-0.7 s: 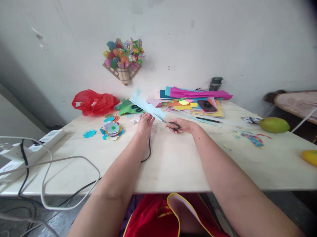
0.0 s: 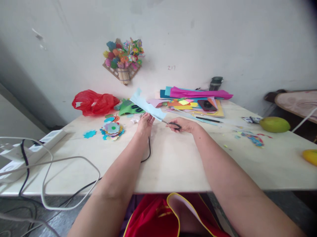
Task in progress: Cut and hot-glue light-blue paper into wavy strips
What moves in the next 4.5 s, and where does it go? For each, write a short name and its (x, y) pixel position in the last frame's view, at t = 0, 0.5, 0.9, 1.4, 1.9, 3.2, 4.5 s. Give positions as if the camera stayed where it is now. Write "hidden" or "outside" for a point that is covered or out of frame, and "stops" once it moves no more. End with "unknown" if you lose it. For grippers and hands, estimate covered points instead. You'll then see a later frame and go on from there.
light-blue paper strip: (147, 107) (147, 107) (147, 108) (148, 108) (148, 108) (150, 109) (152, 111)

